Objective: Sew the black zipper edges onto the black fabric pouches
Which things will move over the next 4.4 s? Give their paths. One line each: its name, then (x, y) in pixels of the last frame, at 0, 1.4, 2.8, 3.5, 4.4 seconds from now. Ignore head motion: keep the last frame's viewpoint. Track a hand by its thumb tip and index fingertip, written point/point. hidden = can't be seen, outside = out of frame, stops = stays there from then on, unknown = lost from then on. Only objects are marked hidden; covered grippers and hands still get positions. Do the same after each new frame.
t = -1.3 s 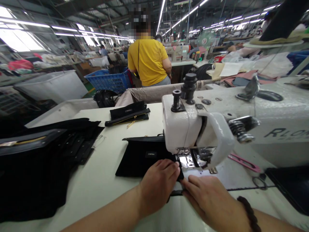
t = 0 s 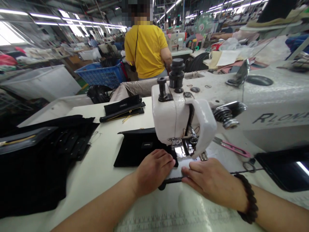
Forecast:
black fabric pouch with gold zipper: (145, 148) (143, 140) (143, 138) (159, 195) (167, 197)
left hand: (174, 167)/(175, 164) (168, 155)/(171, 153) (151, 147)/(152, 138) (165, 171)/(167, 161) (166, 187)/(176, 167)
right hand: (182, 177)/(185, 175) (179, 171)/(177, 167) (179, 172)/(178, 168) (181, 175)/(181, 172) (183, 182)/(184, 182)

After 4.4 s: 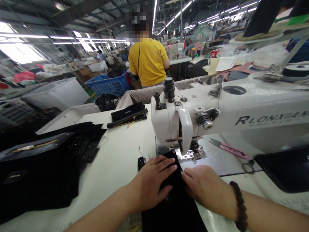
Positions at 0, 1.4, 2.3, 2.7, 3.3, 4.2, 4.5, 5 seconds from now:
black fabric pouch with gold zipper: (169, 197) (164, 202) (164, 204) (165, 204) (164, 202) stops
left hand: (167, 187)/(177, 168) outside outside outside outside outside outside outside
right hand: (184, 184)/(185, 183) outside outside outside outside outside outside outside

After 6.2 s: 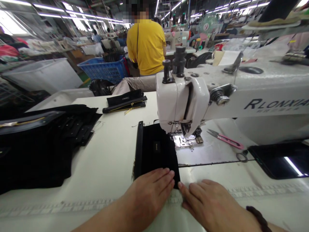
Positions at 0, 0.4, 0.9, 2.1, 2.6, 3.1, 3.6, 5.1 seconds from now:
black fabric pouch with gold zipper: (156, 155) (156, 142) (155, 131) (147, 119) (147, 163) (148, 168) (147, 166) (144, 162)
left hand: (167, 194)/(176, 183) (166, 175)/(173, 167) (163, 157)/(170, 151) (163, 139)/(166, 139) (170, 173)/(172, 161) (173, 174)/(174, 153) (174, 168)/(173, 150) (172, 177)/(177, 168)
right hand: (183, 200)/(178, 186) (181, 180)/(179, 175) (176, 162)/(174, 154) (175, 160)/(175, 151) (179, 164)/(177, 159) (180, 165)/(182, 166) (184, 166)/(178, 163) (197, 177)/(182, 174)

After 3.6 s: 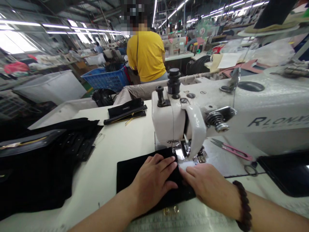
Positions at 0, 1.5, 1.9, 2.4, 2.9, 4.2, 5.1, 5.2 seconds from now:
black fabric pouch with gold zipper: (150, 182) (145, 180) (146, 172) (145, 159) (143, 156) stops
left hand: (178, 185)/(176, 164) (176, 197)/(181, 184) (175, 190)/(179, 177) (170, 170)/(176, 164) (169, 158)/(173, 160) (170, 169)/(174, 164) (170, 172)/(173, 169) (169, 170)/(174, 167)
right hand: (188, 180)/(182, 177) (202, 202)/(186, 194) (192, 185)/(183, 185) (190, 163)/(179, 164) (186, 159)/(183, 157) (185, 162)/(182, 167) (186, 159)/(181, 165) (186, 158)/(181, 163)

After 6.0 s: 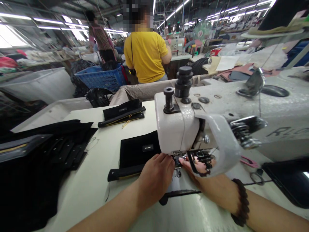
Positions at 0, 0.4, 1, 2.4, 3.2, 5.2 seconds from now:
black fabric pouch with gold zipper: (144, 154) (145, 153) (145, 153) (138, 194) (87, 205) hidden
black fabric pouch with gold zipper: (18, 180) (18, 180) (18, 180) (18, 180) (18, 180) (143, 203)
left hand: (171, 167)/(174, 164) (169, 166)/(174, 163) (171, 166)/(173, 165) (160, 225)/(167, 216) (123, 204)/(133, 195) unknown
right hand: (190, 161)/(182, 164) (190, 161)/(182, 163) (188, 163)/(181, 166) outside/(183, 211) unknown

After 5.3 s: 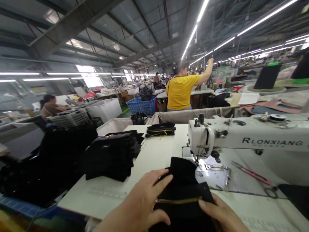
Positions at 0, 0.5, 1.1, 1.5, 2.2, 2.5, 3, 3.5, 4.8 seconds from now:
black fabric pouch with gold zipper: (182, 195) (191, 201) (185, 212) (183, 206) (180, 200) (181, 203) (185, 206) (183, 205) (178, 196)
left hand: (173, 222)/(173, 180) (158, 200)/(170, 187) (163, 194)/(168, 191) (195, 186)/(196, 182) (193, 173)/(192, 178) (195, 177)/(192, 180) (197, 180)/(192, 184) (198, 175)/(192, 180) (194, 173)/(193, 175)
right hand: (199, 202)/(189, 194) (209, 205)/(197, 191) (200, 190)/(200, 197) (195, 186)/(193, 190) (201, 201)/(216, 217) (200, 200)/(214, 215) (206, 201)/(227, 214) (201, 204)/(221, 218) (219, 204)/(213, 196)

